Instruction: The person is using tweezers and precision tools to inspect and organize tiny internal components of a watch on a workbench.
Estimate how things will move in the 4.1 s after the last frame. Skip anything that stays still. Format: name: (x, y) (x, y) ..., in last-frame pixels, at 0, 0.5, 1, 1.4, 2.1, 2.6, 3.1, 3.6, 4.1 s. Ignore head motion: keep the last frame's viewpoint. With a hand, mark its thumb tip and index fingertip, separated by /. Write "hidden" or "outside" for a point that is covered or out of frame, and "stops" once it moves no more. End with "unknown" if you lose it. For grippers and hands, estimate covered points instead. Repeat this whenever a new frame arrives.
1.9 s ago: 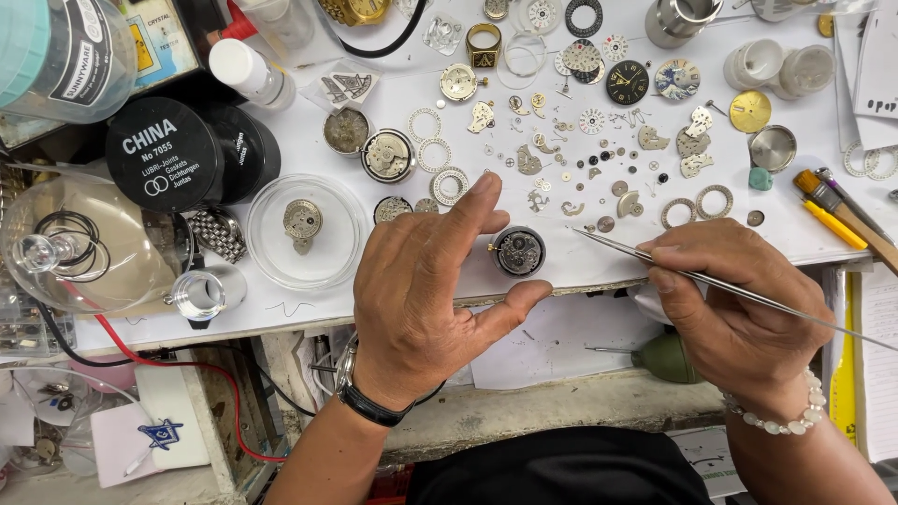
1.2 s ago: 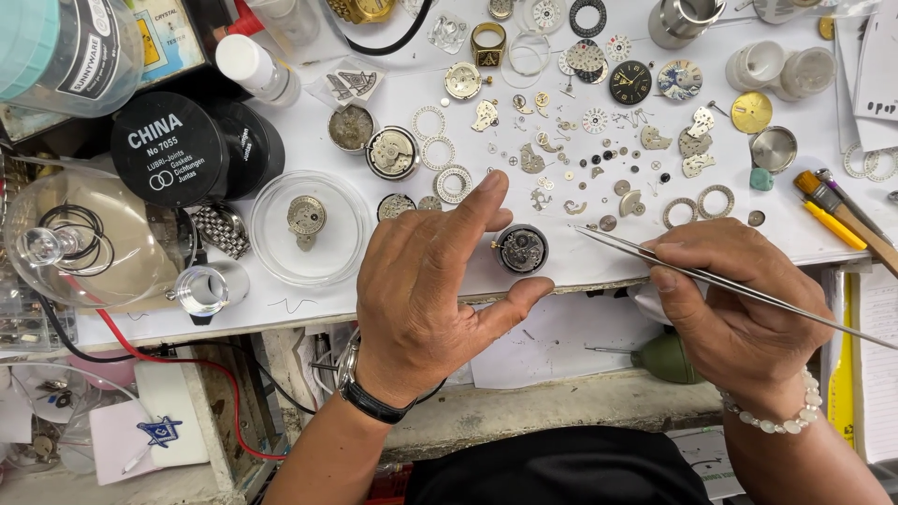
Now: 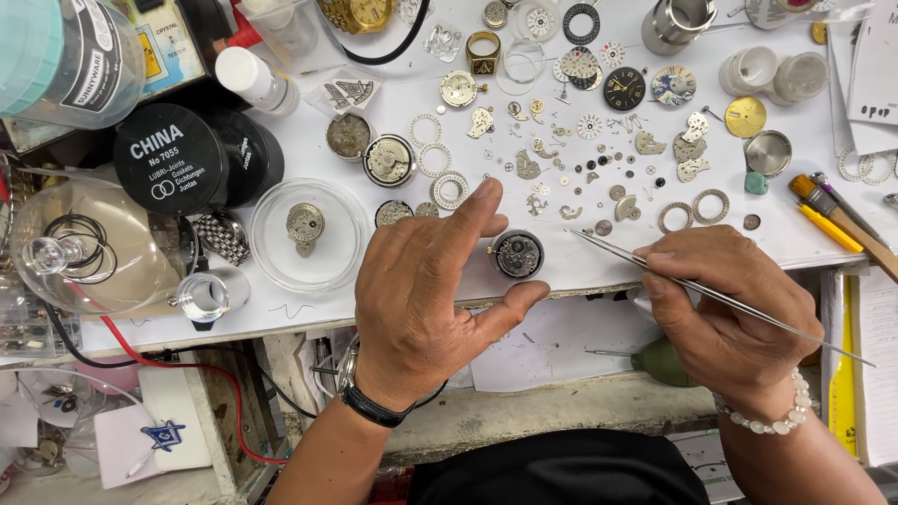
steel tweezers: (721, 296) (653, 340) (653, 330) (664, 335) (671, 328) (666, 325) (667, 325) (664, 334) (656, 333)
left hand: (546, 269)/(484, 197) (551, 272)/(486, 196) (551, 269)/(488, 196) (548, 269)/(488, 196) (551, 267)/(493, 201) (551, 265)/(494, 199) (553, 265)/(494, 196) (554, 265)/(497, 197) (559, 266)/(505, 193)
right hand: (648, 266)/(657, 259) (622, 316)/(631, 314) (630, 311)/(626, 305) (629, 306)/(639, 301) (632, 298)/(647, 299) (629, 291)/(639, 297) (630, 291)/(640, 296) (631, 313)/(647, 308) (624, 300)/(634, 302)

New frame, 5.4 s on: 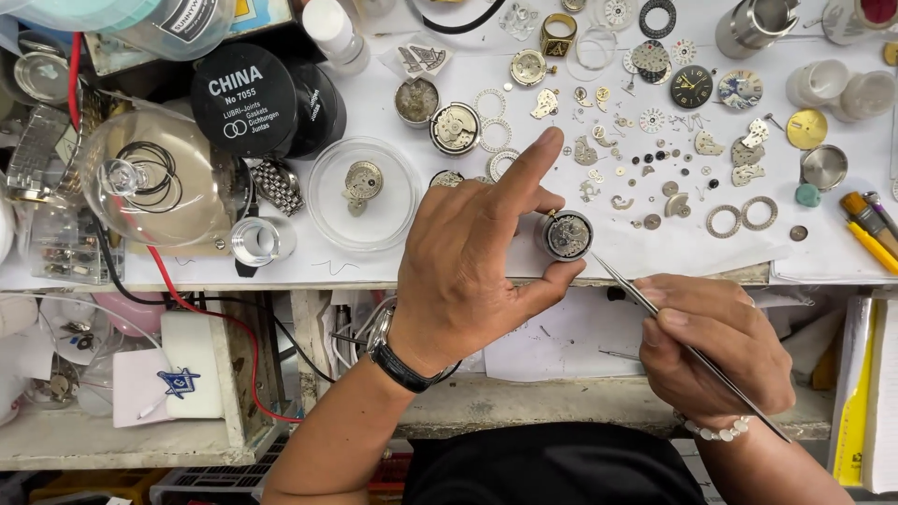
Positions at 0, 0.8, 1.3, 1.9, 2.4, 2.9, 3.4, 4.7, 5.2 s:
steel tweezers: (688, 345) (682, 342) (683, 344) (863, 358) outside outside outside (757, 472) (739, 427)
precision screwdriver with purple band: (885, 217) (885, 217) (885, 217) (885, 217) (885, 217) (885, 217) (885, 217) (549, 381) (550, 374)
left hand: (582, 251)/(542, 153) (580, 246)/(542, 158) (581, 249)/(543, 156) (600, 277)/(533, 155) (607, 320)/(527, 182) (597, 305)/(533, 192) (601, 304)/(534, 189) (609, 443)/(617, 403) (654, 429)/(653, 386)
right hand: (650, 321)/(672, 319) (640, 310)/(659, 311) (639, 306)/(660, 310) (877, 373)/(853, 305) outside outside outside (691, 452)/(700, 443) (672, 418)/(690, 427)

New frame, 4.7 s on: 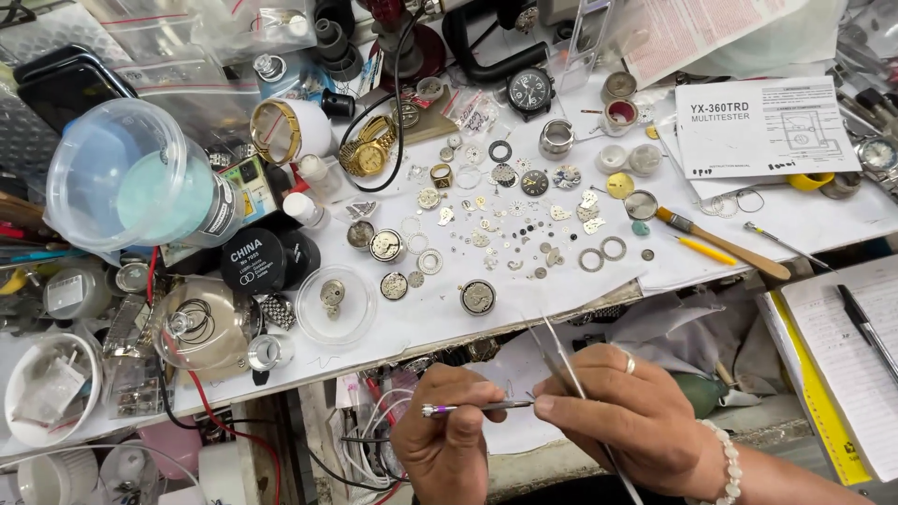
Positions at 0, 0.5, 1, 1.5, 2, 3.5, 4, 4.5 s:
steel tweezers: (589, 414) (573, 386) (608, 346) (581, 333) (574, 333) (576, 338) stops
precision screwdriver with purple band: (480, 407) (483, 404) (434, 328) (447, 334) (448, 328) (448, 317) stops
left hand: (476, 412)/(497, 394) (511, 399)/(510, 372) (446, 308)/(426, 294) (457, 306)/(436, 296) (461, 303)/(444, 293) stops
right hand: (550, 415)/(542, 400) (537, 395)/(536, 392) (569, 323)/(578, 302) (537, 322)/(535, 303) (534, 324)/(529, 313) stops

